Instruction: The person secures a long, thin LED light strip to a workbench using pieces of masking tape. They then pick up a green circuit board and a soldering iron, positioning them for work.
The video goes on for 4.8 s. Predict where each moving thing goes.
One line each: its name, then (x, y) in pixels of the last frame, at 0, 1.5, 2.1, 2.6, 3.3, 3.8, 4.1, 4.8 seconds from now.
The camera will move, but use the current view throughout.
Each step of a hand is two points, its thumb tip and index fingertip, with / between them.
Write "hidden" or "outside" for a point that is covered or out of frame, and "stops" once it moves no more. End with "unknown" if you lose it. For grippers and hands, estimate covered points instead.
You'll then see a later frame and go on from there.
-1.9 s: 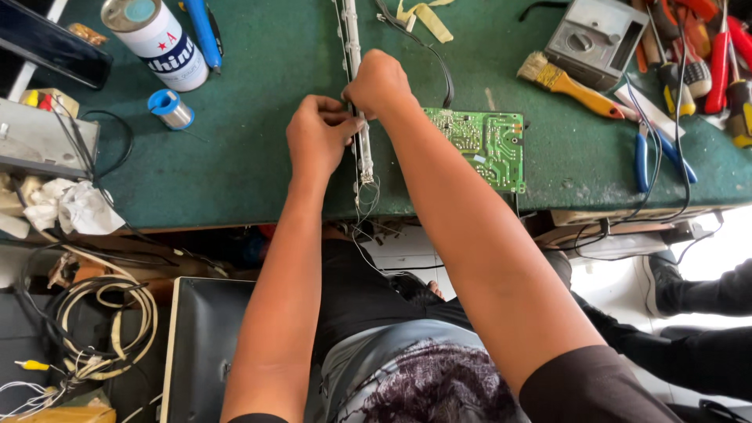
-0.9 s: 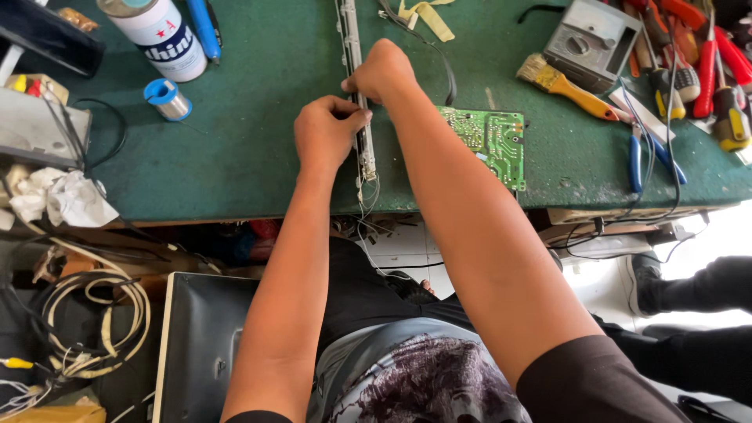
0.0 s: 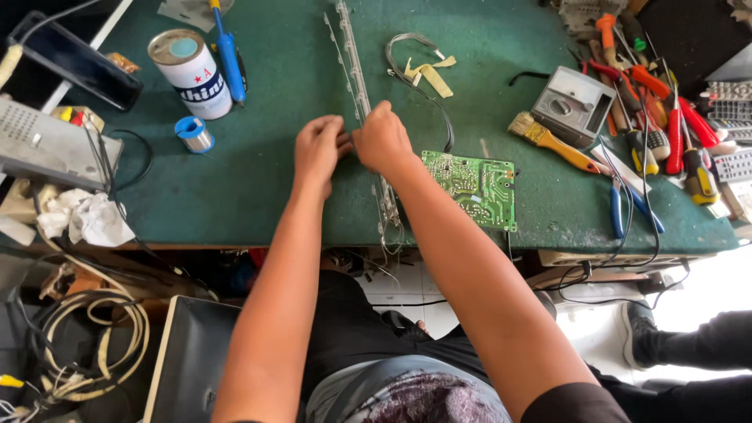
bundle of long thin LED strips: (365, 112) (355, 138) (340, 110) (327, 90) outside outside outside outside
right hand: (359, 135)/(379, 121) (367, 169)/(373, 166) (347, 137)/(341, 106) (334, 156)/(321, 170) (338, 148)/(313, 139) (335, 135)/(308, 142) (335, 137)/(307, 141) (333, 142)/(304, 152)

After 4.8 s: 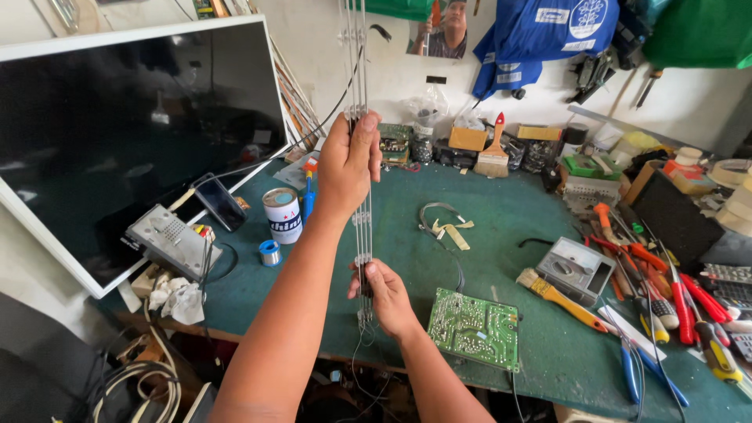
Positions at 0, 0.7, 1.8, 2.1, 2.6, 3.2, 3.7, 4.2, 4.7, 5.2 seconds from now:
bundle of long thin LED strips: (361, 135) (361, 261) (354, 303) (363, 307) (367, 314) (386, 325) (377, 316) (377, 321) (388, 327) (383, 331)
strip of masking tape: (456, 237) (456, 237) (456, 237) (456, 237) (476, 215) (454, 270) (422, 287) (423, 291) (426, 298) (435, 311)
strip of masking tape: (438, 230) (438, 230) (438, 230) (438, 230) (494, 225) (483, 293) (443, 324) (437, 322) (431, 325) (413, 345)
short piece of masking tape: (464, 224) (464, 224) (464, 224) (464, 224) (485, 209) (484, 285) hidden hidden hidden (424, 334)
left hand: (369, 120)/(381, 128) (372, 208)/(380, 222) (358, 279)/(367, 288) (369, 292)/(379, 300) (372, 299)/(382, 310) (393, 302)/(403, 316) (412, 314)/(397, 301) (412, 316)/(396, 301) (421, 330)/(405, 311) (422, 301)/(411, 307)
right hand: (370, 265)/(349, 271) (366, 383)/(345, 388) (515, 257)/(522, 256) (473, 236)/(474, 232) (495, 217)/(500, 220) (472, 291)/(477, 289) (429, 312)/(441, 316) (427, 319)/(438, 318) (443, 305)/(437, 303) (428, 329)/(431, 321)

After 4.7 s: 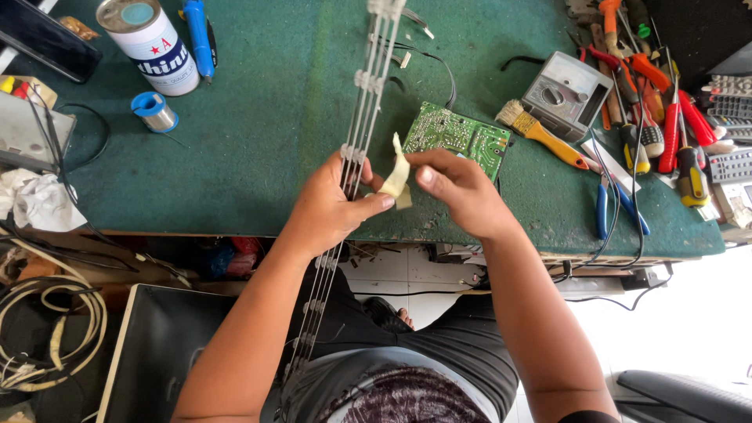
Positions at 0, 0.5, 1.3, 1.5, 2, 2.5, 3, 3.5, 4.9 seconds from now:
bundle of long thin LED strips: (344, 202) (339, 210) (311, 178) (305, 178) (291, 166) (286, 167) (261, 164) (267, 162) (362, 212)
strip of masking tape: (397, 174) (421, 196) (443, 191) (466, 172) (442, 174) (373, 113) (361, 76) (370, 27) (429, 74)
strip of masking tape: (402, 196) (384, 230) (358, 170) (356, 163) (349, 139) (332, 140) (351, 118) (354, 82) (297, 137)
short piece of masking tape: hidden (396, 212) (349, 141) (343, 132) (328, 122) (323, 117) (334, 104) (346, 66) (300, 122)
left hand: (388, 201)/(365, 178) (387, 167)/(372, 172) (339, 134)/(320, 126) (333, 127)/(317, 123) (318, 117)/(296, 115) (313, 112)/(290, 113) (279, 101)/(259, 108) (255, 101)/(277, 131) (377, 194)/(382, 207)
right hand: (417, 167)/(405, 160) (398, 201)/(402, 192) (440, 184)/(446, 176) (475, 156)/(469, 145) (443, 154)/(436, 150) (364, 119)/(360, 111) (341, 108)/(360, 94) (348, 56)/(367, 50) (378, 84)/(392, 93)

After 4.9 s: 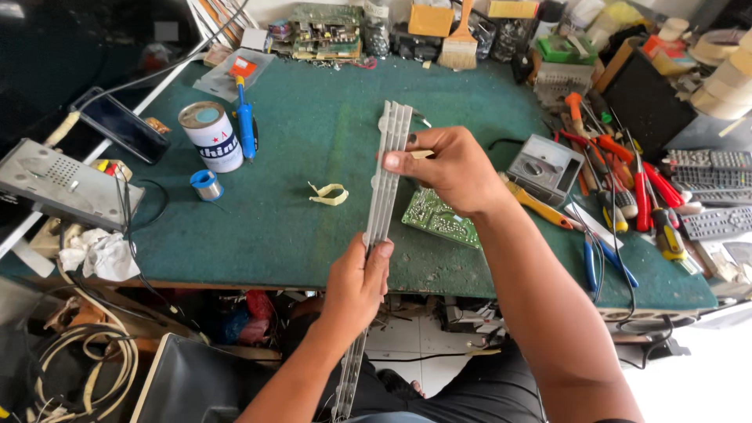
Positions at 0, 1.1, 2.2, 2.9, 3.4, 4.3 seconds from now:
bundle of long thin LED strips: (371, 258) (359, 266) (346, 264) (350, 265) (352, 268) (360, 268)
strip of masking tape: (421, 154) (407, 163) (420, 167) (412, 179) (389, 171) (368, 179)
left hand: (384, 246)/(388, 259) (379, 196)/(394, 207) (352, 190)/(373, 196) (363, 188)/(380, 196) (369, 190)/(386, 199) (374, 191)/(379, 200)
right hand: (383, 161)/(393, 166) (362, 174)/(369, 172) (434, 172)/(392, 145) (399, 170)/(393, 166) (391, 166)/(386, 167) (373, 166)/(403, 176)

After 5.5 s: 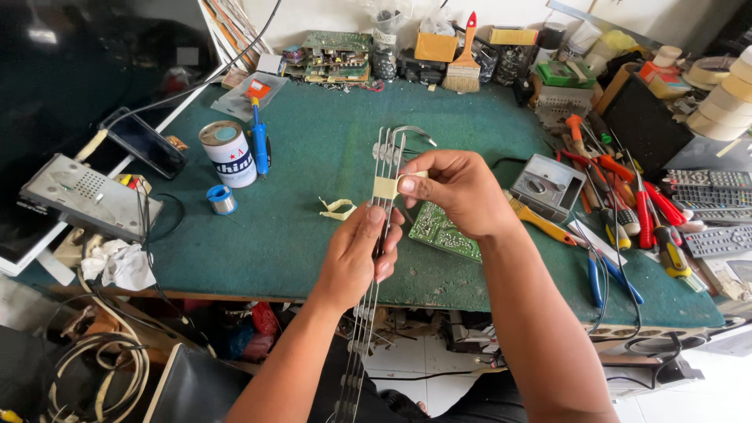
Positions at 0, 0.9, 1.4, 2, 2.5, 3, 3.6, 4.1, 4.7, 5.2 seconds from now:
bundle of long thin LED strips: (370, 282) (346, 295) (351, 295) (353, 295) (359, 298) (363, 291) (366, 281) (346, 270) (329, 260) (358, 251)
strip of masking tape: (387, 188) (353, 195) (342, 196) (350, 191) (361, 200) (355, 187) (364, 193) hidden hidden hidden
left hand: (375, 208)/(402, 220) (329, 210)/(341, 249) (318, 230)/(374, 237) (351, 242)/(376, 244) (344, 241)/(352, 271) (359, 246)/(381, 236) (366, 241)/(385, 236) unknown
right hand: (401, 187)/(402, 178) (353, 202)/(348, 176) (339, 214)/(341, 189) (359, 194)/(364, 179) (366, 211)/(344, 183) (342, 198)/(357, 192) (354, 198)/(361, 188) (377, 321)/(361, 290) (369, 360)/(359, 364) (372, 351)/(364, 353)

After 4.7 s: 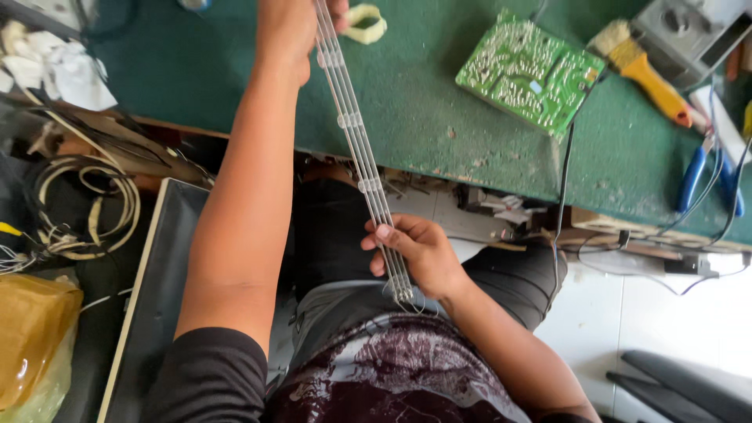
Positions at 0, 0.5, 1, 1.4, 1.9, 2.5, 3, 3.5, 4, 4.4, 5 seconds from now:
bundle of long thin LED strips: (343, 100) (383, 90) (415, 103) (404, 114) (411, 80) (409, 91) stops
strip of masking tape: (365, 31) (365, 31) (365, 31) (365, 31) (365, 31) (366, 27) (413, 97) (436, 183) (460, 172) (486, 161) (476, 165)
short piece of masking tape: (363, 13) (363, 13) (363, 13) (363, 13) (363, 13) (366, 9) (408, 78) (404, 183) (391, 175) (321, 53) (318, 59)
left hand: outside/(335, 2) (385, 116)/(382, 81) (377, 208)/(372, 199) (389, 244)/(398, 237) (385, 233)/(387, 224) (369, 58)/(359, 34) (399, 118)/(394, 105) (388, 193)/(385, 177) (367, 172)/(356, 166) (324, 51)/(319, 43) (320, 59)/(313, 58)
right hand: (380, 230)/(368, 230) (385, 222)/(375, 221) (402, 207)/(390, 209) (394, 188)/(377, 194) (389, 172)/(376, 178) (409, 186)/(397, 182) (496, 161)/(488, 134) (437, 172)/(413, 142) (453, 167)/(443, 167) (490, 157)/(483, 162) (483, 158)/(475, 164)

